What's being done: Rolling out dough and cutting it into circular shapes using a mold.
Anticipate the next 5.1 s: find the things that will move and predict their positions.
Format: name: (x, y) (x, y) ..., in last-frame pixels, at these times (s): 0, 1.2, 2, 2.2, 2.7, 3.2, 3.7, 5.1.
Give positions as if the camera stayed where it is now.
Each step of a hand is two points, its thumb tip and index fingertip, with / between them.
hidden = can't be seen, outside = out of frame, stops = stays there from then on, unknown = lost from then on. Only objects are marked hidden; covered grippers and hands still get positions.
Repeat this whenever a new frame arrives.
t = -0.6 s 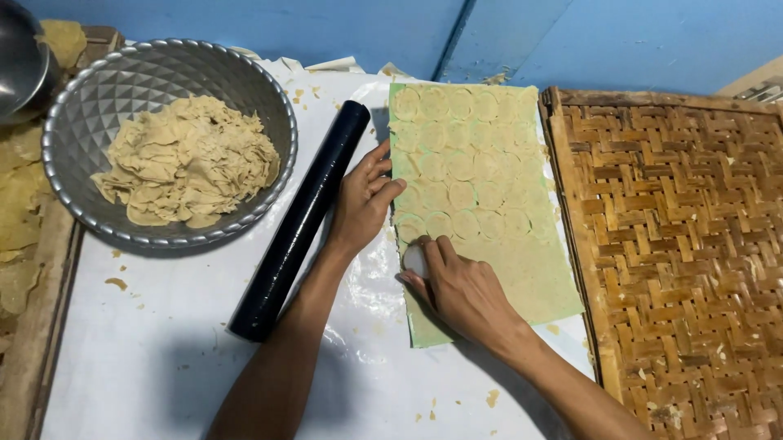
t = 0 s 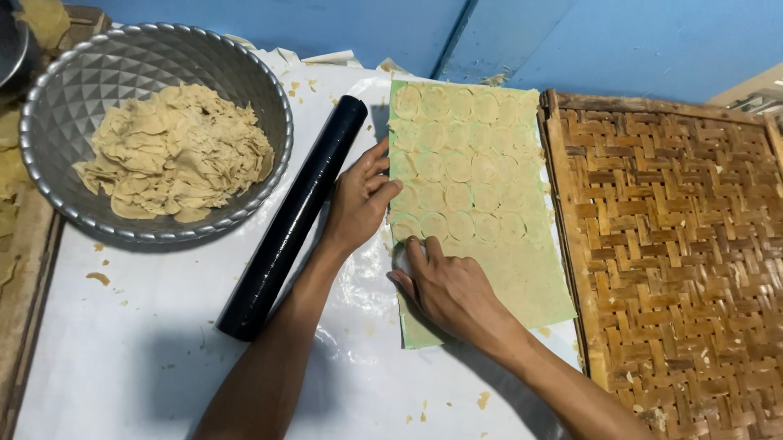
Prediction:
small round white plastic mold: (406, 258) (438, 249) (472, 255) (468, 251) (467, 251) (503, 258) (493, 253) (518, 248)
right hand: (402, 273)/(414, 242) (431, 264)/(446, 237) (464, 266)/(476, 244) (453, 262)/(472, 242) (456, 262)/(470, 244) (495, 269)/(507, 247) (483, 261)/(499, 247) (509, 251)/(520, 244)

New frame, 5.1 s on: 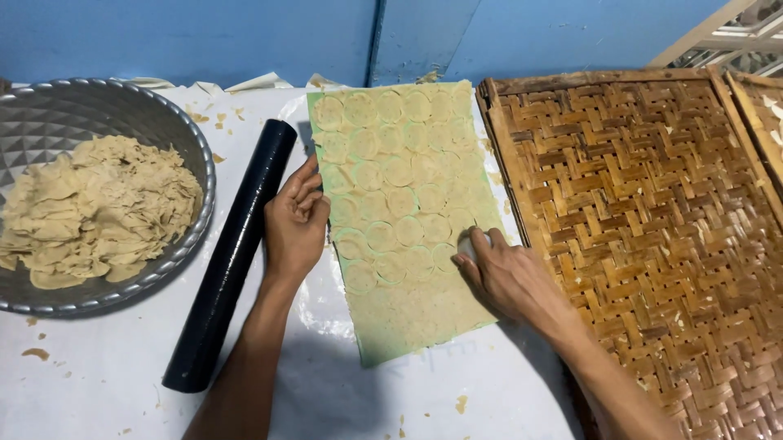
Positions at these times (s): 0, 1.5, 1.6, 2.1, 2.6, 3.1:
small round white plastic mold: (470, 248) (512, 242) (527, 270) (497, 306) (371, 299) (361, 295)
left hand: (328, 201)/(314, 155) (328, 205)/(318, 157) (328, 204)/(316, 154) (343, 218)/(327, 163) (336, 220)/(323, 167) (338, 223)/(324, 168)
right hand: (460, 254)/(472, 243) (507, 250)/(518, 238) (520, 277)/(528, 268) (493, 311)/(507, 310) (359, 316)/(380, 274) (346, 310)/(376, 279)

